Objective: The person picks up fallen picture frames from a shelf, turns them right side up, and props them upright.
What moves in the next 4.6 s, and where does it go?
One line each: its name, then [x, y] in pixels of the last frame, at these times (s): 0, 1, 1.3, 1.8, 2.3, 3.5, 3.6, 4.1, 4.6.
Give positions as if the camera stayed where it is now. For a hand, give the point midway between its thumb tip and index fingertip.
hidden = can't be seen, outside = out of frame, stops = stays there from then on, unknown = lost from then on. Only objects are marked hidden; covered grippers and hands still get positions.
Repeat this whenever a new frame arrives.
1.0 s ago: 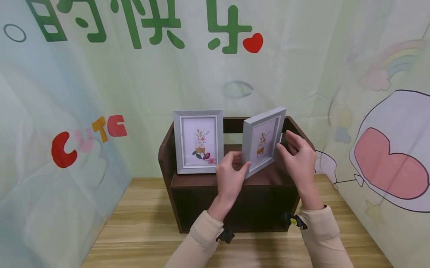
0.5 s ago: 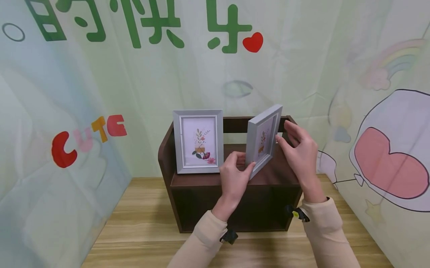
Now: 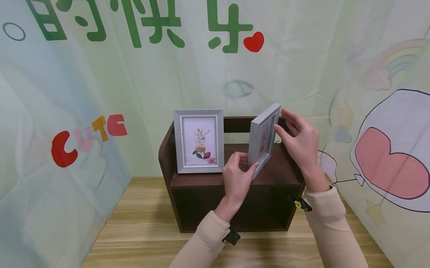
left hand: [245, 159] [249, 160] [250, 162] [253, 163] [255, 165] [251, 168] [251, 168] [247, 167] [238, 164]
right hand: [269, 120] [257, 122] [255, 125] stops

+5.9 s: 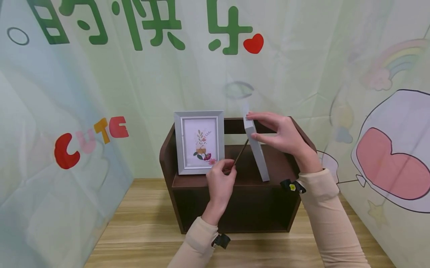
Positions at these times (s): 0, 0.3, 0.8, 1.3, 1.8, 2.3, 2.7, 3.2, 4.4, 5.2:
left hand: [227, 163] [227, 163] [227, 163] [239, 157] [247, 156] [250, 157] [248, 156] [241, 155] [233, 145] [232, 142]
right hand: [242, 128] [242, 128] [243, 128] [252, 124] [251, 129] [249, 132] [250, 132] [257, 133] [270, 140] [274, 143]

